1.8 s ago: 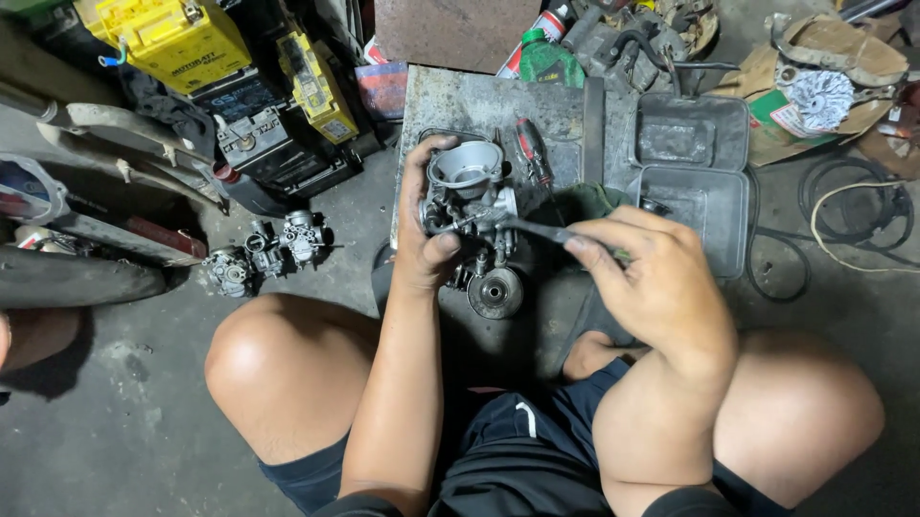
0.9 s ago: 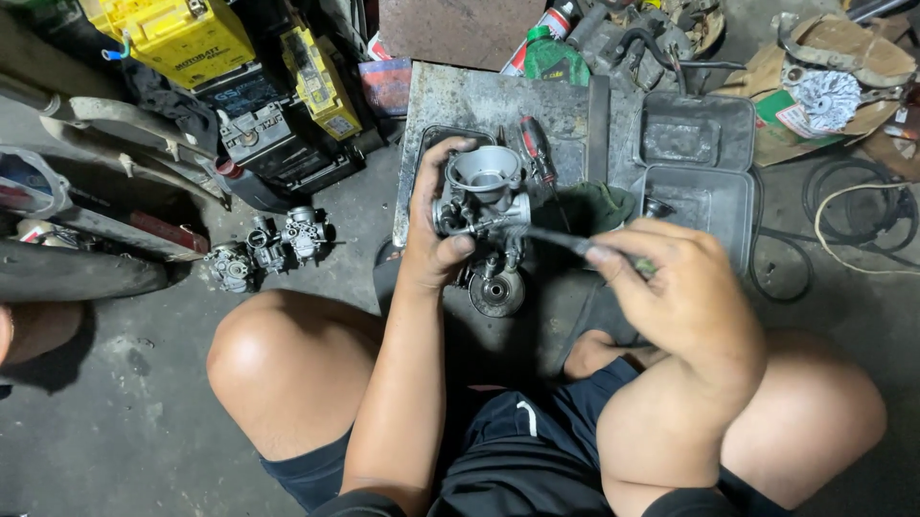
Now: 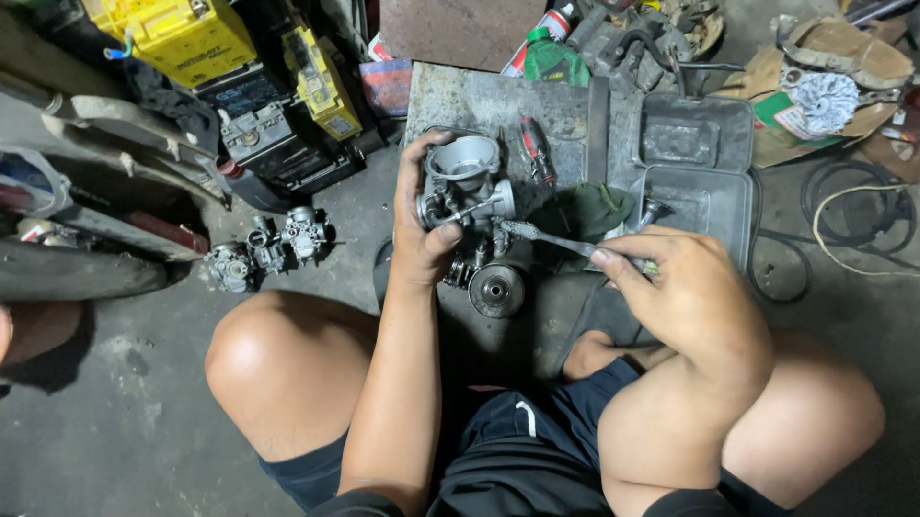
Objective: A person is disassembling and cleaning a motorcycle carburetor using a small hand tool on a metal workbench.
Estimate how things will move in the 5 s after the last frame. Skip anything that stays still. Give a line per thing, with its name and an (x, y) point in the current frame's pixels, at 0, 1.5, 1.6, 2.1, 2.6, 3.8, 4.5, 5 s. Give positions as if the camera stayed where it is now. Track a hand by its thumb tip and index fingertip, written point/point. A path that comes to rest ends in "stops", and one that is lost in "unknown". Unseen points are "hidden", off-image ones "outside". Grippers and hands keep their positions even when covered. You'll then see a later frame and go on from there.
silver carburetor body: (466, 198) (470, 199) (465, 196) (460, 198) (467, 199) (461, 199) (486, 203) (481, 198)
dirty green-handled toothbrush: (578, 247) (564, 247) (572, 246) (583, 250) (575, 261) (585, 248) (593, 224) (597, 238)
left hand: (455, 227)/(442, 141) (453, 227)/(445, 140) (451, 226)/(443, 140) (443, 227)/(437, 143) (450, 234)/(441, 143) (440, 231)/(440, 142) (474, 239)/(455, 145) (480, 235)/(450, 142)
right hand: (596, 255)/(597, 256) (587, 251)/(581, 248) (592, 255)/(589, 254) (604, 260)/(604, 260) (596, 265)/(592, 262) (600, 259)/(601, 255) (612, 240)/(612, 241) (613, 256)/(611, 260)

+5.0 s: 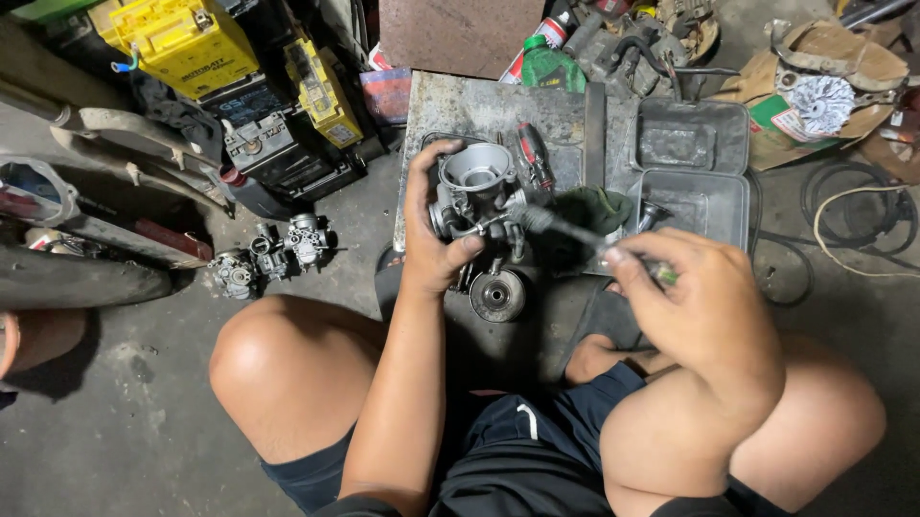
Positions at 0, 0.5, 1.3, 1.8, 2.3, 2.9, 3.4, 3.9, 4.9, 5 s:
silver carburetor body: (479, 203) (524, 229) (532, 218) (510, 212) (490, 209) (444, 191) (432, 187) (429, 179) (455, 187) (457, 189)
dirty green-handled toothbrush: (594, 241) (569, 191) (563, 170) (533, 168) (516, 166) hidden hidden (551, 201) (533, 211) (521, 221)
left hand: (477, 239)/(448, 149) (512, 270)/(509, 175) (542, 290)/(516, 167) (543, 276)/(505, 171) (527, 262)/(475, 167) (489, 223)/(420, 162) (479, 214)/(403, 158) (468, 202)/(396, 152) (488, 212)/(426, 157) (493, 217)/(434, 156)
right hand: (609, 259)/(608, 263) (546, 235)/(574, 186) (529, 235)/(564, 170) (507, 232)/(532, 159) (495, 226)/(512, 159) (525, 213)/(520, 192) (496, 208)/(487, 200) (553, 192)/(550, 189) (552, 216)/(547, 211) (541, 224)/(534, 220)

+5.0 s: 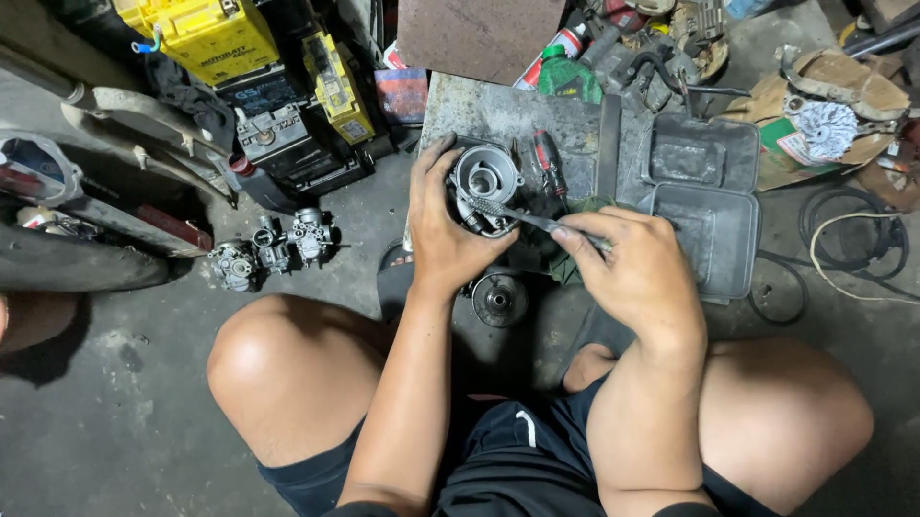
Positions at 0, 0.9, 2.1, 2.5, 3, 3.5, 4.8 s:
silver carburetor body: (483, 188) (488, 189) (531, 214) (528, 211) (523, 209) (506, 197) (494, 209)
dirty green-handled toothbrush: (545, 224) (580, 205) (579, 199) (570, 208) (593, 194) (603, 225) (564, 242)
left hand: (516, 219)/(464, 154) (520, 213)/(464, 152) (557, 239)/(515, 174) (556, 239)/(514, 175) (552, 238)/(509, 174) (539, 225)/(491, 164) (492, 217)/(482, 162)
right hand: (566, 228)/(558, 224) (596, 213)/(588, 208) (597, 204)/(594, 199) (593, 211)/(591, 205) (617, 203)/(613, 202) (623, 233)/(628, 231) (582, 237)/(577, 227)

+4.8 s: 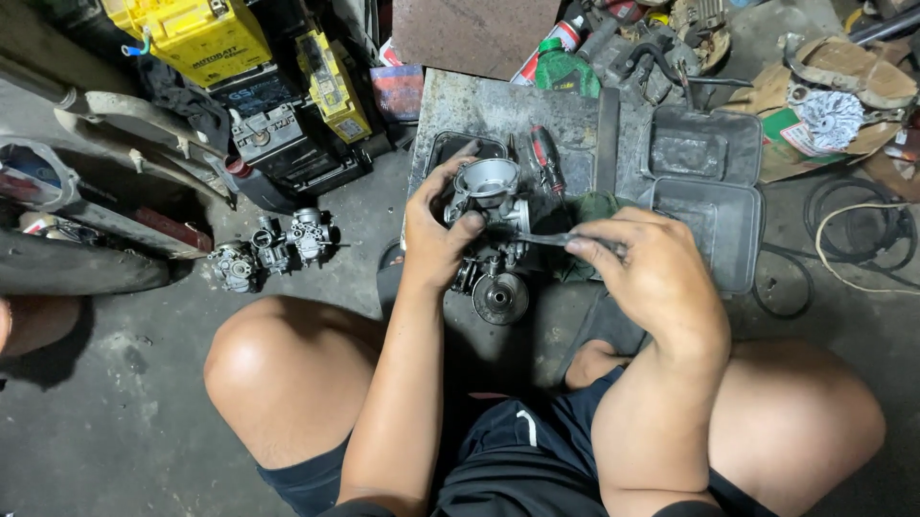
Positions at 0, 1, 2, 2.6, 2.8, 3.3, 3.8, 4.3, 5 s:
silver carburetor body: (487, 210) (485, 208) (480, 204) (471, 200) (467, 200) (463, 207) (462, 206) (450, 201) (435, 195)
dirty green-handled toothbrush: (561, 241) (563, 246) (574, 251) (571, 243) (573, 241) (573, 244) (576, 246) (568, 203) (560, 195)
left hand: (485, 218)/(476, 161) (488, 217)/(475, 159) (484, 220)/(463, 159) (464, 203)/(449, 151) (454, 195)/(443, 152) (404, 192)/(442, 145) (406, 208)/(446, 147) (377, 188)/(424, 146) (358, 190)/(400, 149)
right hand: (578, 237)/(574, 226) (581, 249)/(573, 246) (594, 255)/(585, 254) (590, 249)/(586, 241) (602, 248)/(595, 239) (598, 250)/(584, 244) (594, 251)/(584, 245) (589, 218)/(591, 205) (515, 227)/(502, 214)

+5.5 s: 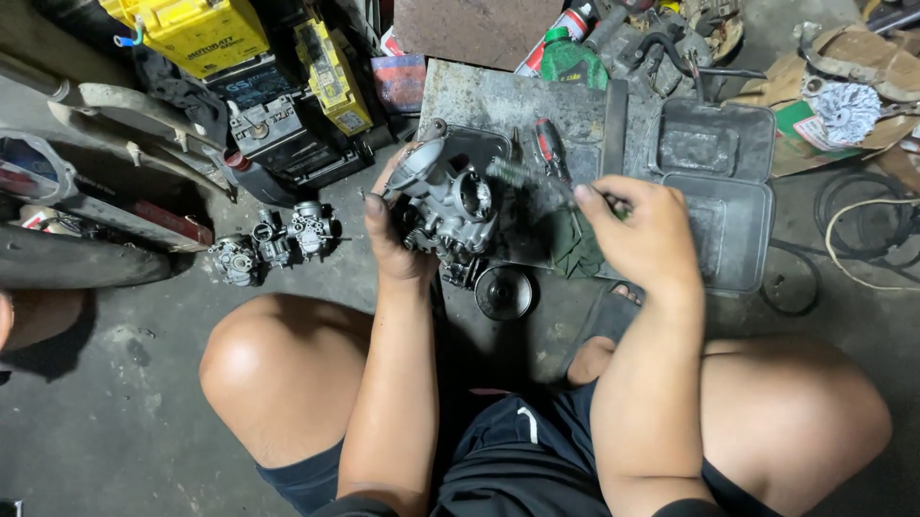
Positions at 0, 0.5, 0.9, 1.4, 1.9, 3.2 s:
silver carburetor body: (443, 198) (469, 214) (459, 215) (469, 217) (470, 218) (489, 238)
dirty green-handled toothbrush: (559, 187) (554, 232) (580, 227) (569, 234) (579, 218) (566, 232)
left hand: (360, 189)/(416, 135) (442, 236)/(458, 154) (427, 229)/(446, 158) (421, 201)/(460, 157) (427, 166)/(465, 157) (452, 167)/(471, 166)
right hand: (581, 187)/(579, 200) (573, 228)/(568, 234) (601, 231)/(598, 231) (587, 229)/(584, 228) (592, 218)/(603, 211) (566, 238)/(578, 223)

